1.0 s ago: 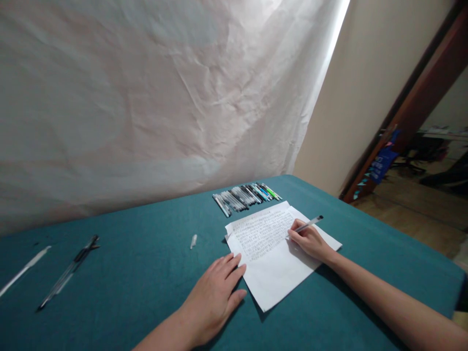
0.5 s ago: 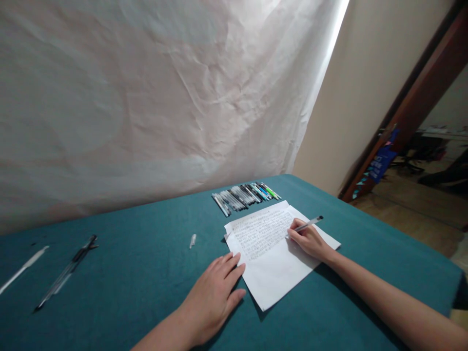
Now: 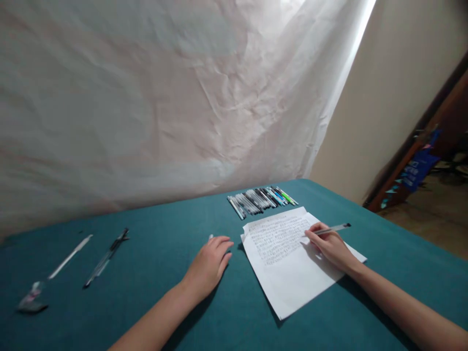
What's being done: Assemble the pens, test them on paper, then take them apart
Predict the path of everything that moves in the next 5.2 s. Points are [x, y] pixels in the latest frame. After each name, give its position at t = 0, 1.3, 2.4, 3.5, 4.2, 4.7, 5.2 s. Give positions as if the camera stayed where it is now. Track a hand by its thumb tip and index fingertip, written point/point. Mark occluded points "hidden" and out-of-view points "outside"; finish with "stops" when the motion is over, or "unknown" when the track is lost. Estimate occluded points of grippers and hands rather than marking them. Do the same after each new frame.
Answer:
clear ballpoint pen: [328, 230] [214, 262] [214, 265] [216, 260] [237, 205] [287, 195] [285, 196]
small clear pen cap: [211, 237] [207, 234] [210, 236] [212, 237] [221, 196] [279, 189] hidden
left hand: [229, 255]/[236, 246] [206, 228]/[208, 229] [211, 231]/[212, 231] [213, 233]/[211, 229] [203, 227]/[200, 222] [204, 228]/[204, 226] [206, 231]/[205, 228]
right hand: [308, 233]/[310, 237] [229, 265]/[218, 254] [230, 264]/[217, 253] [227, 259]/[214, 245] [254, 212]/[253, 212] [295, 200]/[298, 202] unknown

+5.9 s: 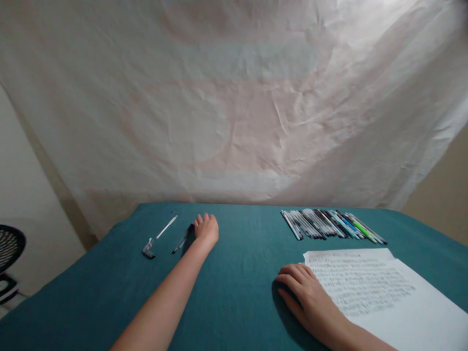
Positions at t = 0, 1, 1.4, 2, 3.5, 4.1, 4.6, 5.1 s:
clear pen barrel with black grip: [182, 242] hidden hidden [253, 250] [257, 246] [259, 245] [259, 244] [259, 240]
thin black ink refill: hidden hidden hidden hidden [271, 237] [291, 220] [291, 221] [272, 225]
pen cap with black clip: hidden [231, 227] [266, 241] [266, 244] [272, 244] stops
left hand: [216, 224]/[218, 220] [231, 236]/[234, 239] [266, 252]/[271, 251] [259, 256]/[258, 249] [263, 247]/[263, 238] [268, 245]/[269, 239] [267, 245]/[271, 240] [266, 241]/[269, 235]
right hand: [284, 290]/[277, 285] [286, 291]/[277, 288] [286, 291]/[277, 288] [284, 286]/[275, 283] [277, 235]/[273, 229] [311, 210]/[306, 213] [309, 211]/[305, 214] [279, 232]/[277, 229]

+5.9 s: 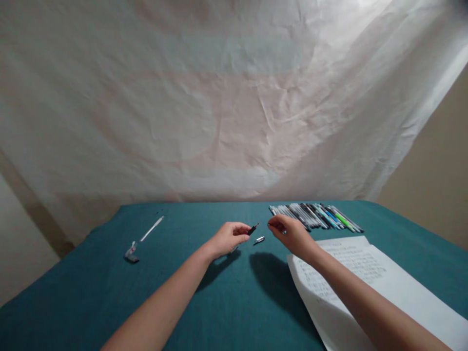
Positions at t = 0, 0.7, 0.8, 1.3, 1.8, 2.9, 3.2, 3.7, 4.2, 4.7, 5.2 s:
clear pen barrel with black grip: [244, 238] [244, 239] [244, 239] [245, 237] [246, 238] [250, 239] [250, 239] [265, 239] [331, 241] [411, 273] [415, 275]
small pen tip cone: [269, 225] [268, 228] [268, 228] [265, 234] [265, 234] [267, 236] [267, 236] hidden hidden hidden hidden
left hand: [251, 240]/[256, 233] [253, 244]/[260, 238] [253, 244]/[260, 239] [253, 244]/[262, 240] [255, 244]/[264, 239] [256, 243]/[263, 239] [256, 243]/[264, 239] [260, 243]/[266, 243] [300, 292]/[308, 273] [303, 296]/[312, 281] [302, 293]/[311, 281]
right hand: [271, 229]/[269, 228] [272, 230]/[269, 230] [272, 231]/[269, 231] [270, 235]/[267, 236] [269, 235]/[267, 236] [268, 235]/[270, 242] [269, 240]/[268, 240] [270, 243]/[271, 243] [329, 246]/[330, 245] [381, 272]/[383, 278] [388, 276]/[392, 282]

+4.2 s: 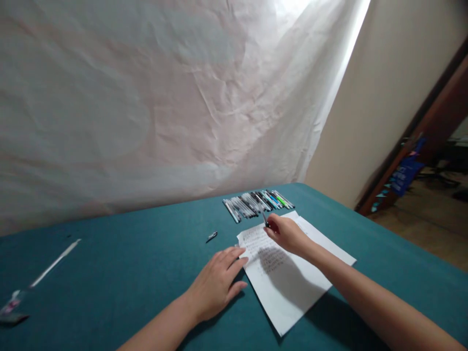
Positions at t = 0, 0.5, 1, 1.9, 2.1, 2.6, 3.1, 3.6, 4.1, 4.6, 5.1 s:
clear pen barrel with black grip: [269, 225] [318, 235] [321, 236] [321, 236] [323, 236] [321, 235] [323, 236] [324, 235] [325, 235] [325, 245] [263, 271]
pen cap with black clip: [211, 237] [211, 237] [211, 237] [211, 237] [211, 237] [211, 237] [211, 237] [211, 237] [211, 237] [210, 242] [209, 247]
right hand: [268, 229]/[268, 229] [303, 240]/[304, 244] [307, 242]/[309, 245] [308, 243]/[310, 247] [308, 242]/[311, 247] [308, 242]/[310, 246] [308, 242]/[311, 246] [309, 241]/[311, 245] [310, 240]/[311, 244] [302, 246]/[305, 245] [253, 269]/[242, 259]

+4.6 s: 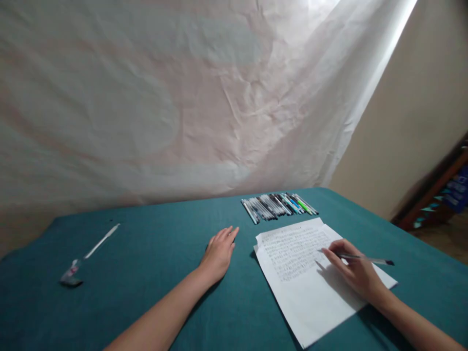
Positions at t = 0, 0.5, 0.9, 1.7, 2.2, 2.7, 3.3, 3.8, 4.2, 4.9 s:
clear pen barrel with black grip: [355, 257] [285, 274] [261, 276] [254, 269] [252, 268] [252, 263] [240, 207] [245, 213] stops
pen cap with black clip: [230, 238] [227, 244] [221, 228] [234, 244] [238, 241] [236, 238] [238, 203] stops
left hand: [234, 244]/[240, 231] [231, 245]/[235, 245] [221, 230]/[225, 225] [228, 234]/[233, 235] [233, 239]/[241, 235] [232, 238]/[238, 232] [230, 239]/[231, 234] [230, 239]/[233, 234] [234, 239]/[239, 238] [248, 301]/[252, 282]
right hand: [328, 255]/[331, 254] [274, 271]/[262, 259] [250, 274]/[243, 268] [253, 276]/[238, 262] [252, 272]/[240, 265] [251, 270]/[240, 264] [238, 216]/[240, 215] [239, 217]/[243, 218] [263, 293]/[251, 290] [268, 286]/[252, 281]

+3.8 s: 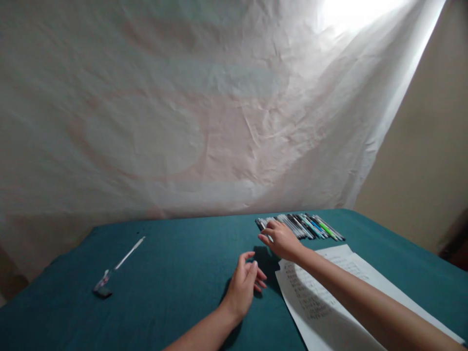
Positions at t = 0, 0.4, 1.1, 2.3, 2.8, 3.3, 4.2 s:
left hand: [254, 261]/[255, 255] [258, 261]/[262, 260] [277, 336]/[279, 314] unknown
right hand: [262, 238]/[264, 238] [292, 329]/[279, 323] [297, 320]/[278, 312] [295, 295]/[279, 290] [304, 301]/[278, 289] [291, 284]/[277, 271] [264, 227]/[282, 216]

